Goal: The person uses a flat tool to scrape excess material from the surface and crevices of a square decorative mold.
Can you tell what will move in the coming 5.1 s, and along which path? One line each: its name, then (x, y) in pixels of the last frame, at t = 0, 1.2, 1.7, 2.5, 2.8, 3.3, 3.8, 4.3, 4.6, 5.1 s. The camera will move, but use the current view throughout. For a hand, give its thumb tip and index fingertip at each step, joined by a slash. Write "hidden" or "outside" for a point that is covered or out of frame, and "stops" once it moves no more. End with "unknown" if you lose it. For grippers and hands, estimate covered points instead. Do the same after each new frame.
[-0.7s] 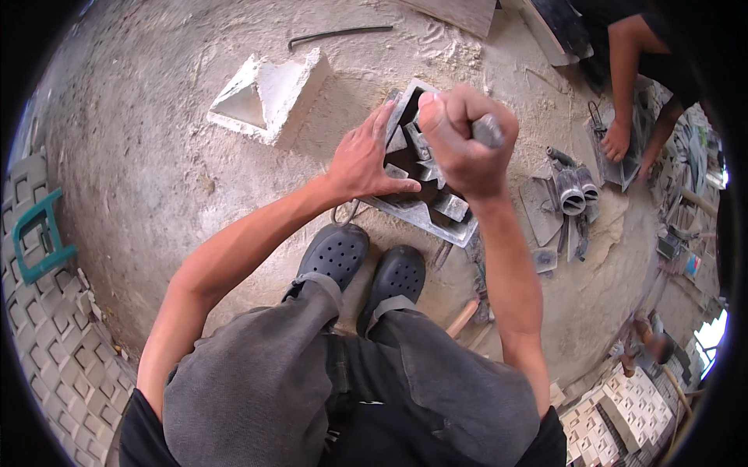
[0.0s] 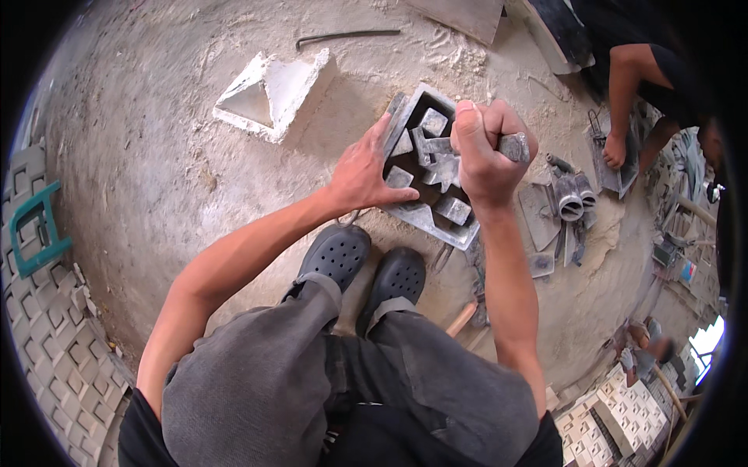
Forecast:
long metal tool with a flat head: (485, 147) (473, 179) (491, 178) (457, 146) (452, 165) (470, 174) (520, 170) (499, 150) (491, 142) (498, 145)
right hand: (459, 106)/(489, 146) (470, 143)/(496, 190) (561, 179)/(564, 213) (437, 138)/(466, 168) (453, 152)/(465, 182) (484, 151)/(491, 189) (651, 185)/(622, 227) (542, 124)/(522, 155) (497, 111)/(507, 148) (481, 132)/(504, 163)

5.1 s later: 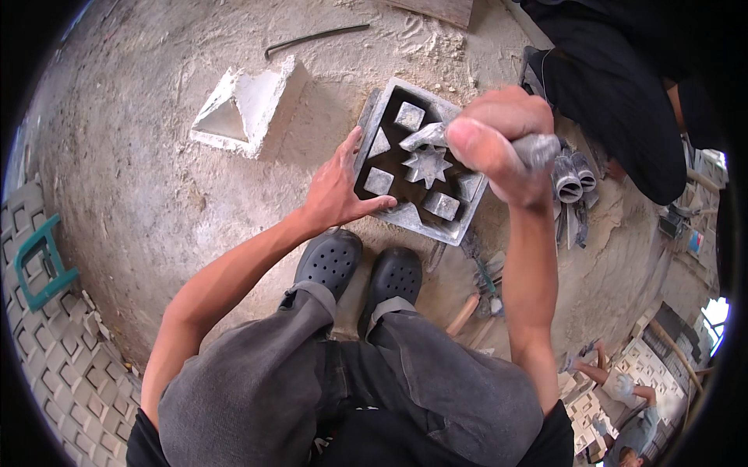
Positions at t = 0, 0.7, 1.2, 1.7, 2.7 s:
long metal tool with a flat head: (467, 139) (483, 130) (536, 148) (509, 149) (506, 122)
left hand: (394, 204)/(354, 127) (392, 203)/(352, 127) (403, 193)/(371, 114) (416, 185)/(399, 110) (425, 206)/(423, 160)
right hand: (443, 128)/(479, 158) (500, 97)/(477, 115) (620, 135)/(601, 189) (526, 120)/(515, 163) (535, 77)/(506, 110)

